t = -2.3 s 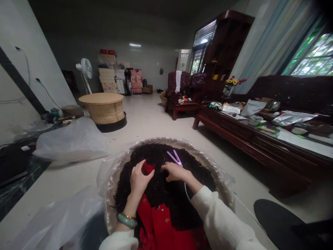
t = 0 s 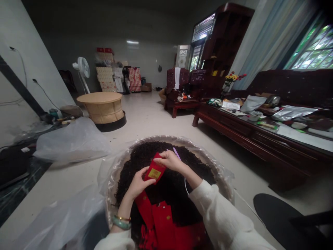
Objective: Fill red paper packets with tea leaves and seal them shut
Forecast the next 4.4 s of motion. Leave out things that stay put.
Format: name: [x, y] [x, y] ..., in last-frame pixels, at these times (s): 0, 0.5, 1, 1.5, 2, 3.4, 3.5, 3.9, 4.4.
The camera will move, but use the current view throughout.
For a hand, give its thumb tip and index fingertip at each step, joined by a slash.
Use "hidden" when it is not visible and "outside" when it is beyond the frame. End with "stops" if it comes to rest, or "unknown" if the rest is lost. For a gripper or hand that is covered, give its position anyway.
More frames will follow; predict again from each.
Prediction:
red tea packet with gold label: [155, 171] [154, 176] [154, 175] [157, 179] [156, 181] [158, 180] [155, 179] stops
purple corded heat sealer: [176, 153] [176, 153] [176, 153] [176, 153] [176, 153] [176, 153] [173, 146] [171, 153] [157, 165]
left hand: [156, 180]/[155, 169] [155, 169]/[156, 165] [152, 167]/[153, 166] [159, 173]/[157, 166] [163, 175]/[159, 168] [167, 179]/[163, 176] [164, 177]/[161, 173] [161, 175]/[158, 171] [162, 176]/[159, 171]
right hand: [152, 161]/[159, 167] [151, 165]/[159, 170] [153, 164]/[158, 167] [155, 170]/[153, 168] [154, 170]/[158, 170] [156, 154]/[161, 161] [166, 147]/[168, 151] [172, 157]/[174, 153] [163, 170]/[159, 166]

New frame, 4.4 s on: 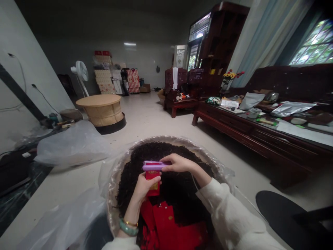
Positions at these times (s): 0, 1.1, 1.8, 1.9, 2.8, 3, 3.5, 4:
left hand: [162, 176]/[159, 171] [161, 177]/[158, 173] [152, 164]/[155, 164] stops

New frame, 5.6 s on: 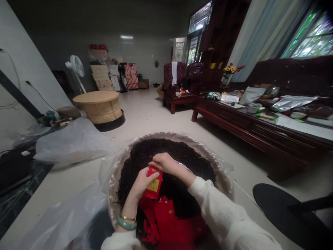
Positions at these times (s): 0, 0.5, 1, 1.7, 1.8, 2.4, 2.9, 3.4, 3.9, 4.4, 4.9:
red tea packet with gold label: [147, 209] [147, 209] [147, 209] [144, 161] [139, 169] [147, 179] [146, 179] [152, 169] [151, 177] [141, 171] [135, 168]
left hand: [161, 173]/[159, 171] [147, 166]/[155, 171] [123, 170]/[126, 167] [140, 167]/[141, 163] [141, 166]/[144, 163] [151, 176]/[153, 172] [148, 170]/[151, 173] [151, 173]/[152, 161] [147, 180]/[152, 168] [143, 173]/[141, 163] [139, 171]/[133, 161]
right hand: [149, 164]/[154, 167] [151, 161]/[156, 164] [123, 179]/[121, 177] [154, 163]/[150, 164] [149, 182]/[143, 183] [151, 166]/[144, 160] [152, 170]/[152, 174] [151, 169]/[149, 175] [146, 170]/[139, 173] [163, 165]/[159, 170] [147, 177]/[151, 161]

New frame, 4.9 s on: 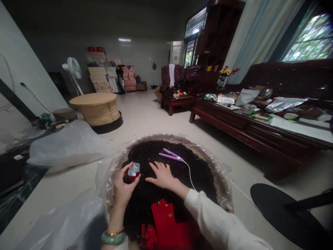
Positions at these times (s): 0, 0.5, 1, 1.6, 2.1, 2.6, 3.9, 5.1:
red tea packet with gold label: [133, 172] [136, 172] [146, 168] [146, 166] [144, 164] [145, 166] [147, 168] [149, 170]
handful of dark tea leaves: hidden [154, 181] [166, 160] [151, 155] [148, 154] [146, 157] hidden hidden
left hand: [137, 173]/[131, 164] [140, 173]/[134, 164] [150, 170]/[145, 161] [151, 168]/[145, 158] [149, 164]/[143, 156] [151, 167]/[142, 157] [153, 171]/[144, 159] [153, 171]/[147, 161]
right hand: [145, 180]/[149, 164] [148, 187]/[150, 177] [166, 148]/[164, 152] [164, 138]/[149, 142] [150, 150]/[143, 147] [148, 158]/[143, 153] [151, 160]/[148, 162] [148, 165]/[149, 166]

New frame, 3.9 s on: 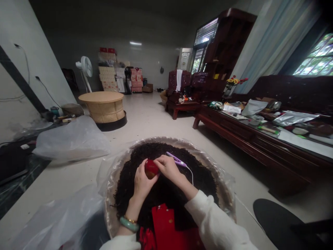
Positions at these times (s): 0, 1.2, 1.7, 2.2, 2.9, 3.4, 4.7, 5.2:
red tea packet with gold label: [151, 169] [152, 172] [152, 174] [148, 175] [151, 175] [152, 172] [153, 178] [155, 181]
handful of dark tea leaves: hidden hidden hidden hidden [166, 169] [156, 161] hidden hidden
left hand: [155, 173]/[147, 160] [156, 173]/[151, 162] [155, 174]/[149, 165] [152, 175]/[144, 166] [154, 175]/[147, 165] [155, 174]/[149, 164] [153, 172]/[152, 168] [155, 173]/[152, 172]
right hand: [155, 161]/[152, 163] [152, 166]/[152, 168] [154, 159]/[149, 169] [153, 191]/[153, 177] [161, 167]/[163, 165] [154, 160]/[152, 157] [155, 163]/[152, 164] [155, 166]/[155, 165]

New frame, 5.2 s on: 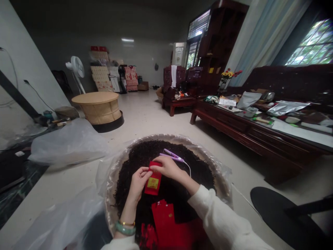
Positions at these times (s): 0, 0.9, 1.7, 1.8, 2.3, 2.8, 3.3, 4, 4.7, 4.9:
purple corded heat sealer: [173, 156] [173, 156] [173, 156] [173, 156] [173, 156] [173, 156] [166, 155] [154, 163] [153, 165] [154, 166]
left hand: [153, 171]/[150, 170] [156, 178]/[152, 173] [160, 185]/[158, 179] [160, 185]/[157, 179] [162, 184]/[159, 179] [165, 178]/[161, 176] [157, 172]/[155, 171] [158, 173]/[156, 171] [148, 163]/[150, 162] [149, 164]/[151, 163]
right hand: [152, 164]/[153, 163] [152, 173]/[151, 166] [152, 181]/[156, 180] [152, 180]/[157, 180] [146, 172]/[150, 164] [143, 167]/[153, 168] [166, 160]/[169, 154] [158, 167]/[155, 162] [155, 168]/[152, 165] [150, 167]/[152, 167]

